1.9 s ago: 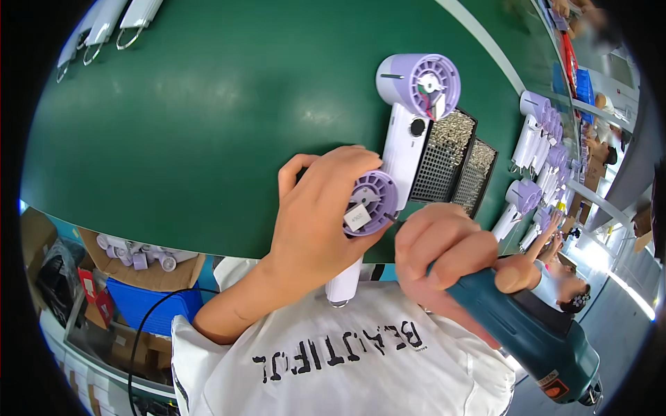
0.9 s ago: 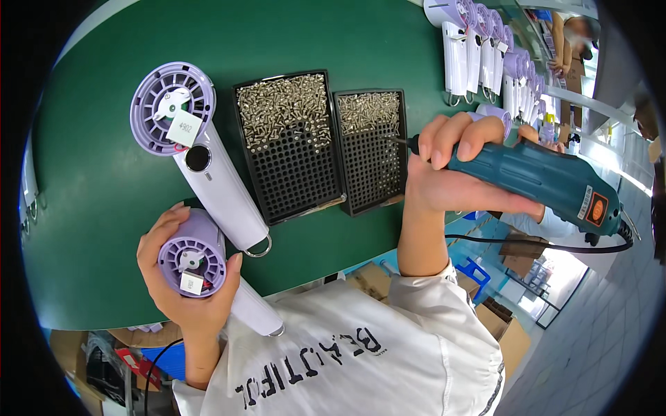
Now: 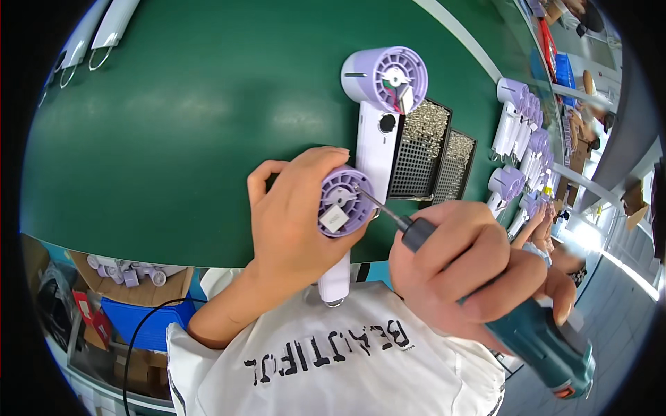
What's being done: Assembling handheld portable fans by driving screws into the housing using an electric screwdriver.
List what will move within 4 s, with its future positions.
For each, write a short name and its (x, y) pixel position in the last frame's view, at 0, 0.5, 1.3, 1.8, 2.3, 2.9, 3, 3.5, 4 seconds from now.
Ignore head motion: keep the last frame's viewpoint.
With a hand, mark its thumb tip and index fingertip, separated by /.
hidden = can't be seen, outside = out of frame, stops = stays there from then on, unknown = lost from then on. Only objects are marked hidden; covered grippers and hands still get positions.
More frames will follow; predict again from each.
teal electric screwdriver: (510, 317) (523, 275) (555, 229) (540, 220) (544, 231) (495, 342) (495, 341) (469, 348) (474, 324)
lilac handheld fan: (341, 229) (339, 232) (321, 228) (297, 225) (308, 223) (346, 228) (345, 226) (349, 224) (344, 219)
left hand: (355, 213)/(346, 159) (363, 210)/(349, 162) (343, 211)/(328, 158) (332, 204)/(311, 148) (335, 205)/(318, 151) (365, 206)/(351, 156) (365, 204)/(351, 155) (364, 203)/(362, 156) (356, 204)/(351, 152)
right hand: (523, 357)/(553, 323) (536, 311)/(538, 227) (556, 265)/(577, 203) (537, 252)/(550, 188) (538, 259)/(552, 192) (521, 363)/(542, 346) (519, 364)/(544, 344) (411, 326)/(458, 302) (459, 346)/(424, 265)

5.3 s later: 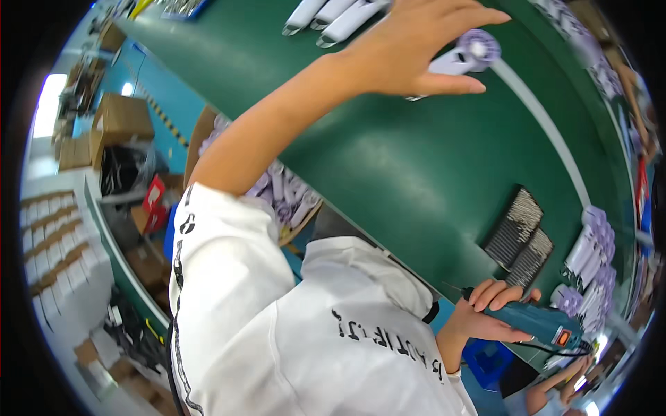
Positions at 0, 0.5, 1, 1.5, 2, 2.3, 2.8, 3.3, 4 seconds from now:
teal electric screwdriver: (526, 317) (489, 268) (485, 282) (515, 291) (535, 284) (537, 308) (567, 330) (581, 300) (579, 320)
lilac handheld fan: hidden hidden hidden hidden (222, 227) (348, 201) (438, 190) (463, 177) (463, 177)
lilac handheld fan: hidden hidden hidden hidden (264, 202) (416, 209) (491, 194) stops
left hand: (451, 76)/(468, 22) (300, 198)/(294, 192) (330, 184)/(324, 175) (308, 205)/(303, 198) (273, 247)/(249, 206) (377, 250)/(368, 203) (439, 215)/(429, 166) (449, 204)/(448, 144) (479, 267)/(497, 249)
right hand: (534, 335)/(535, 283) (512, 277)/(487, 235) (502, 297)/(483, 253) (521, 309)/(506, 262) (540, 305)/(531, 263) (538, 325)/(537, 287) (557, 359)/(575, 297) (569, 333)/(593, 270) (580, 355)/(605, 301)

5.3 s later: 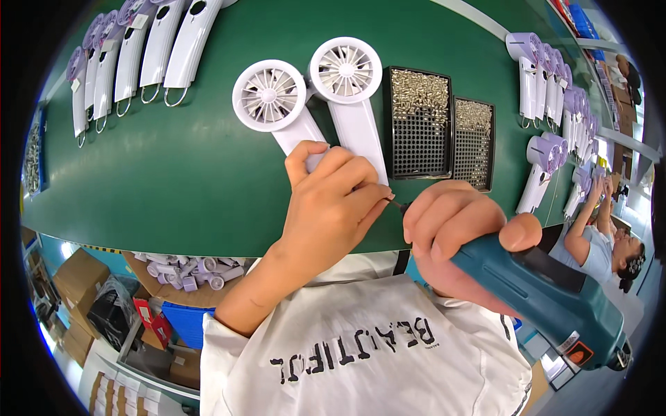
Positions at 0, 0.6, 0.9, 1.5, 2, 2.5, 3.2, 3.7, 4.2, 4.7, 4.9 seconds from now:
teal electric screwdriver: (526, 286) (504, 293) (503, 292) (498, 284) (462, 327) (528, 326) (526, 302) (521, 282) (477, 333) (454, 328) (450, 328)
left hand: (376, 205)/(381, 196) (380, 204)/(383, 198) (381, 205)/(384, 200) (380, 197)/(376, 199) (383, 199)/(379, 201) (378, 232)/(369, 234) (373, 249)/(360, 237) (372, 249)/(366, 233) (363, 234)/(358, 226) (347, 215)/(346, 206) (347, 216)/(347, 208)
right hand: (475, 282)/(509, 245) (451, 285)/(501, 251) (520, 346)/(510, 256) (454, 292)/(484, 248) (389, 279)/(433, 264) (540, 365)/(546, 304) (553, 337)/(564, 255) (552, 329)/(551, 253) (472, 350)/(497, 319) (389, 323)/(441, 300) (386, 317)/(439, 293)

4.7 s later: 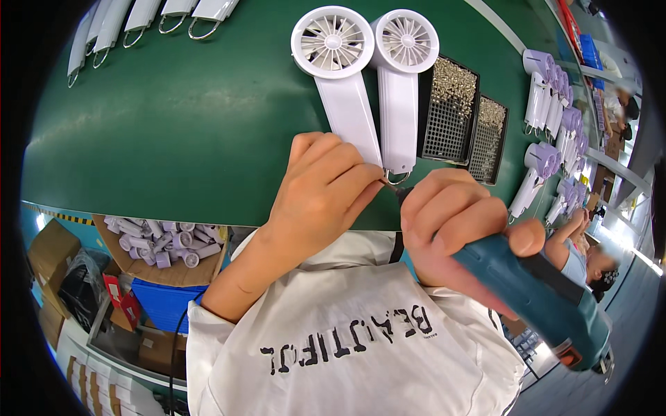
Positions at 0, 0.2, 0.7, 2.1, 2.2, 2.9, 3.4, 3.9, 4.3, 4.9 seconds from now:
teal electric screwdriver: (520, 286) (518, 286) (498, 286) (536, 181) (533, 168) (504, 164) (430, 167) (441, 173) (486, 154) (521, 122)
lilac handheld fan: (342, 86) (342, 86) (342, 86) (330, 70) (340, 86) (315, 101) (306, 88) (355, 121) (319, 147) (314, 156)
lilac handheld fan: (400, 85) (400, 85) (400, 85) (366, 70) (406, 119) (377, 128) (386, 112) stops
left hand: (369, 187)/(375, 177) (369, 189)/(375, 179) (373, 187)/(376, 179) (352, 114)/(328, 77) (333, 123)/(346, 106) (327, 120)/(332, 104) (318, 103)/(320, 95) (361, 137)/(346, 27) (370, 104)/(387, 37) (365, 113)/(378, 42)
right hand: (451, 290)/(507, 261) (449, 284)/(506, 255) (431, 259)/(481, 237) (540, 195)/(518, 167) (527, 175)/(513, 162) (479, 170)/(487, 159) (400, 193)/(419, 172) (410, 193)/(434, 174) (459, 166)/(476, 160) (512, 144)/(510, 133)

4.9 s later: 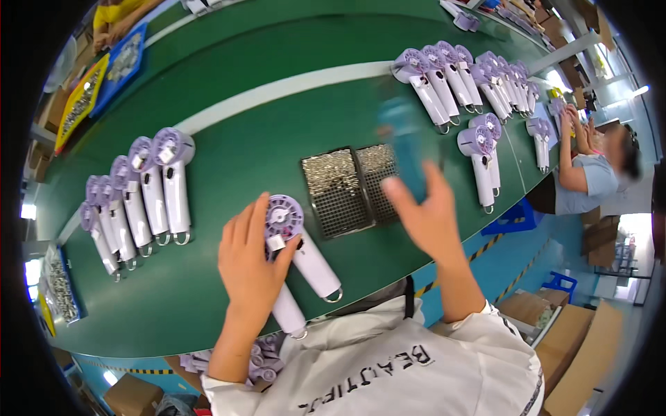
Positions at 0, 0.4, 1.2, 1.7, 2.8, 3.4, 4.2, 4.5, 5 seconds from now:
teal electric screwdriver: (406, 151) (502, 152) (477, 162) (445, 155) (437, 170) (435, 157) (415, 173) (426, 187) (373, 150)
lilac handheld fan: (273, 283) (287, 248) (276, 272) stops
left hand: (293, 238)/(264, 198) (290, 238)/(266, 191) (342, 241)/(334, 206) (333, 238)/(328, 224) (313, 213)/(313, 206) (315, 216)/(312, 210) (314, 210)/(314, 207) (315, 204)/(316, 202) (315, 201)/(315, 193)
right hand: (404, 179)/(408, 164) (527, 186)/(490, 113) (528, 168)/(483, 113) (500, 154)/(439, 104) (505, 195)/(405, 97) (500, 185)/(404, 96) (375, 191)/(353, 140) (395, 212)/(345, 158) (389, 200)/(306, 149)

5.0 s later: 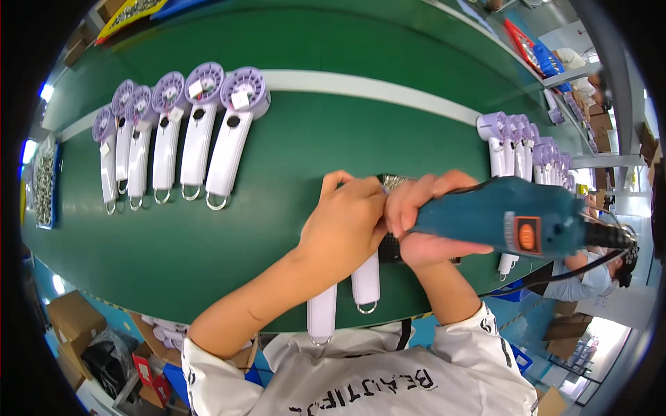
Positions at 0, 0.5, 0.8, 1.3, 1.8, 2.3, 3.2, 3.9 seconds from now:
teal electric screwdriver: (494, 216) (471, 236) (564, 278) (540, 325) (541, 306) (513, 206) (451, 169) (544, 235)
left hand: (380, 220)/(385, 213) (373, 224)/(382, 213) (389, 224)/(390, 223) (346, 246)/(365, 245) (368, 262)/(385, 239) (363, 240)/(352, 176) (363, 233)/(353, 192) (352, 224)/(364, 204)
right hand: (492, 262)/(424, 180) (463, 266)/(397, 195) (559, 306)/(549, 227) (552, 347)/(579, 297) (551, 336)/(568, 274) (524, 254)/(476, 148) (455, 223)/(376, 139) (549, 267)/(531, 198)

